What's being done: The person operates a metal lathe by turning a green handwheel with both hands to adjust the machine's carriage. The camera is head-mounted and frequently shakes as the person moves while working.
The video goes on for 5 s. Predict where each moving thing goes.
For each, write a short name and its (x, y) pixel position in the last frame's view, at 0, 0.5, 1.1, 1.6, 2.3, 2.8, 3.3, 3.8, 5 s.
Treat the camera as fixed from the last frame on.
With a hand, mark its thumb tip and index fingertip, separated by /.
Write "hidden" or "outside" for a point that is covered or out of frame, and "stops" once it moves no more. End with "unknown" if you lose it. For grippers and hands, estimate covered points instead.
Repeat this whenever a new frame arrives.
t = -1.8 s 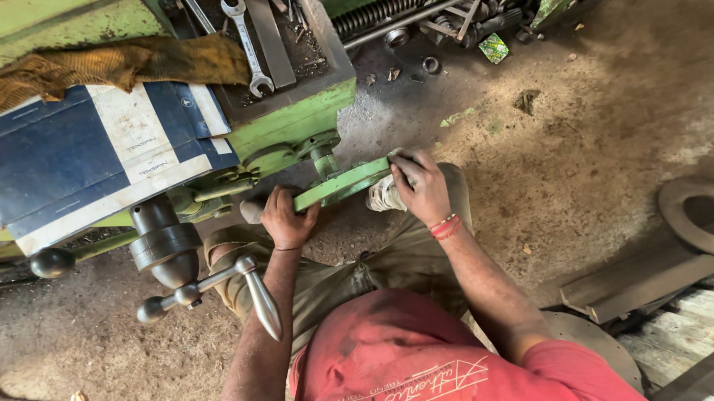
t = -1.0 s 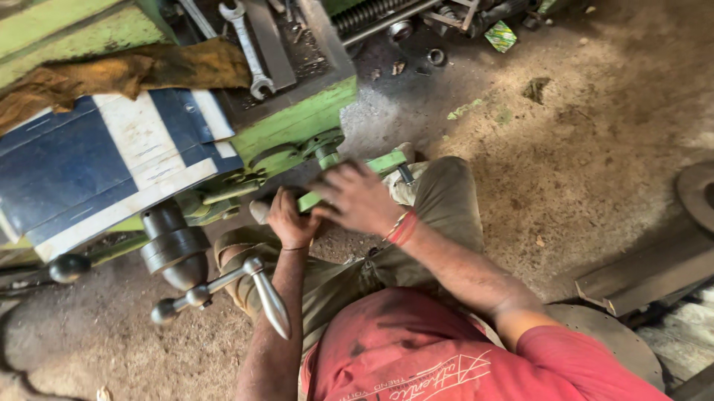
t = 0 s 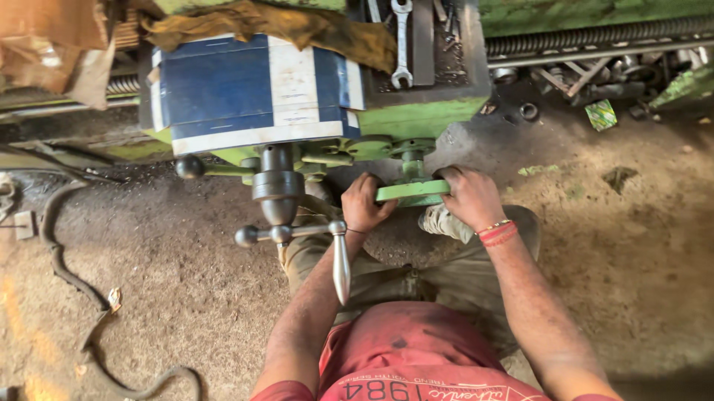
green lathe handwheel: (419, 189) (428, 191) (429, 187) (431, 187) (428, 193) (425, 193) (427, 191) (424, 190) (410, 172)
left hand: (395, 198)/(379, 187) (402, 197)/(385, 190) (403, 198)/(387, 181) (405, 196)/(389, 183) (397, 198)/(382, 188) (394, 198)/(380, 189) (392, 197)/(374, 190) (385, 197)/(369, 189) (396, 185)/(382, 165)
right hand: (443, 193)/(442, 176) (446, 195)/(445, 170) (430, 198)/(446, 175) (431, 197)/(450, 174) (420, 202)/(445, 178) (415, 203)/(443, 181) (409, 205)/(438, 178) (402, 206)/(434, 180) (409, 180)/(433, 163)

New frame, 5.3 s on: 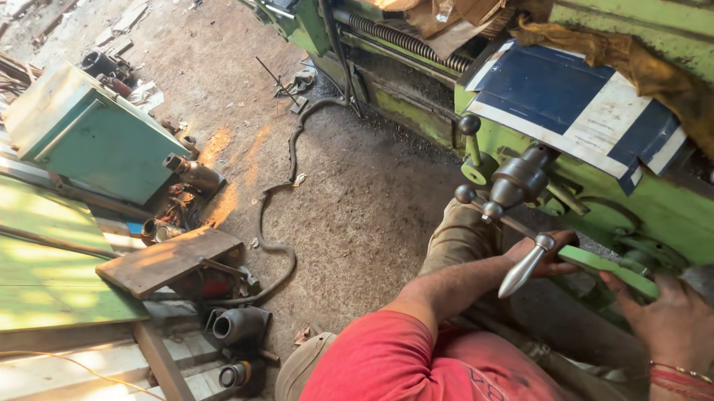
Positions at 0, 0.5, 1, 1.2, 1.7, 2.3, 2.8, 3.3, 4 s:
green lathe handwheel: (616, 272) (620, 276) (633, 292) (634, 294) (621, 299) (626, 311) (624, 309) (622, 305) (616, 299)
left hand: (587, 270)/(583, 241) (586, 273)/(582, 245) (572, 275)/(568, 249) (572, 275)/(567, 250) (562, 274)/(562, 249) (565, 280)/(567, 265) (578, 276)/(566, 265) (579, 271)/(565, 264) (573, 271)/(562, 262)
right hand: (610, 282)/(654, 293) (603, 281)/(654, 289) (596, 282)/(648, 287) (593, 281)/(644, 286) (581, 283)/(630, 291) (597, 303)/(621, 286) (638, 318)/(663, 308) (638, 316)/(659, 305) (630, 314)/(656, 300)

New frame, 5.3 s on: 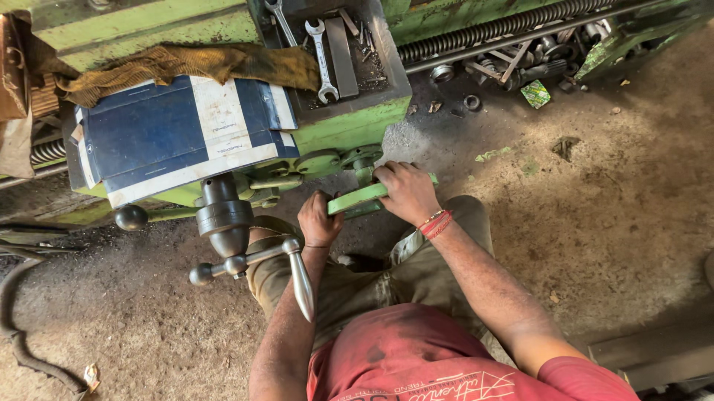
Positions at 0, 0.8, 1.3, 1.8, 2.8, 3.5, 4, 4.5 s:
green lathe handwheel: (378, 190) (377, 190) (377, 191) (377, 189) (367, 179) (371, 175) (372, 174) (374, 194)
left hand: (339, 196)/(328, 202) (338, 197)/(327, 202) (337, 196)/(326, 202) (338, 201)/(326, 202) (345, 198)/(332, 182) (345, 196)/(328, 180) (340, 191)/(333, 180) (333, 210)/(324, 201)
right hand: (380, 195)/(378, 175) (378, 195)/(375, 177) (378, 195)/(373, 176) (379, 195)/(373, 176) (385, 184)/(381, 158) (388, 175)/(392, 158) (385, 177)/(385, 157) (375, 200)/(367, 187)

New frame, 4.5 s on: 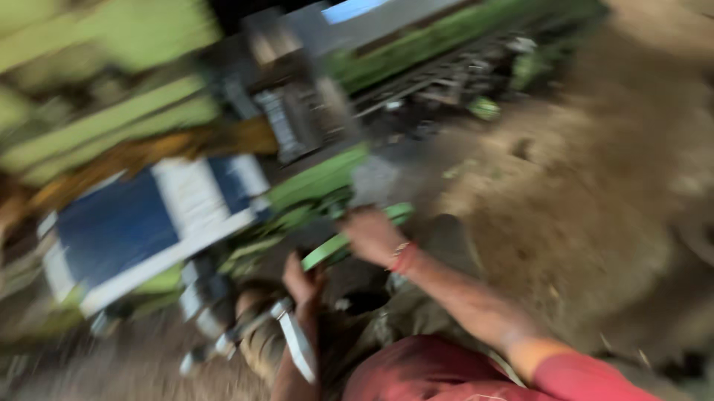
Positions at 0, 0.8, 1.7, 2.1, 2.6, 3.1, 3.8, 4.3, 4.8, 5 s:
left hand: (319, 258)/(308, 250) (308, 256)/(296, 250) (342, 244)/(326, 238) (340, 246)/(327, 241) stops
right hand: (356, 239)/(346, 228) (341, 255)/(327, 229) (364, 239)/(357, 210) (360, 246)/(358, 211) (365, 250)/(361, 211) (373, 257)/(365, 208) (372, 259)/(369, 207) (351, 248)/(357, 219) stops

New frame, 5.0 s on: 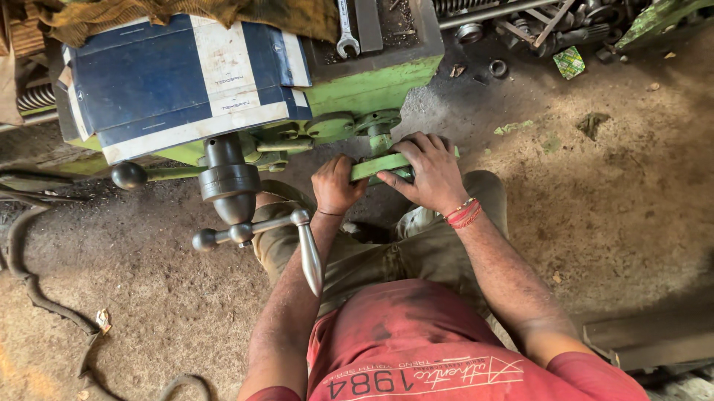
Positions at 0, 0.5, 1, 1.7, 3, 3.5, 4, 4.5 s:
right hand: (380, 177)/(398, 149) (380, 175)/(396, 148) (379, 173)/(394, 146) (376, 171)/(391, 143) (372, 175)/(387, 142) (368, 176)/(388, 143) (365, 177)/(384, 142) (362, 179)/(380, 143)

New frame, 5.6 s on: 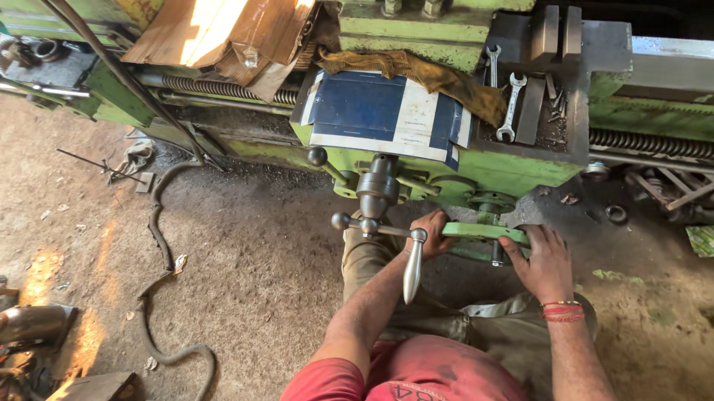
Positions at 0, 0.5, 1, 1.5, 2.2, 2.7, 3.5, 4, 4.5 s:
green lathe handwheel: (494, 234) (493, 234) (500, 238) (502, 242) (500, 251) (497, 250) (488, 233) (484, 236) (487, 239)
left hand: (456, 235)/(444, 223) (452, 233)/(444, 223) (456, 244)/(453, 222) (460, 243)/(449, 227) (453, 249)/(444, 234) (449, 250)/(438, 241) (445, 226)/(442, 210) (440, 228)/(434, 215) (439, 233)/(432, 221)
right hand: (502, 241)/(521, 230) (500, 241)/(522, 228) (493, 245)/(519, 234) (490, 246)/(516, 232) (487, 250)/(508, 238) (481, 250)/(501, 243) (456, 234)/(485, 231) (456, 238)/(488, 224) (459, 240)/(491, 228)

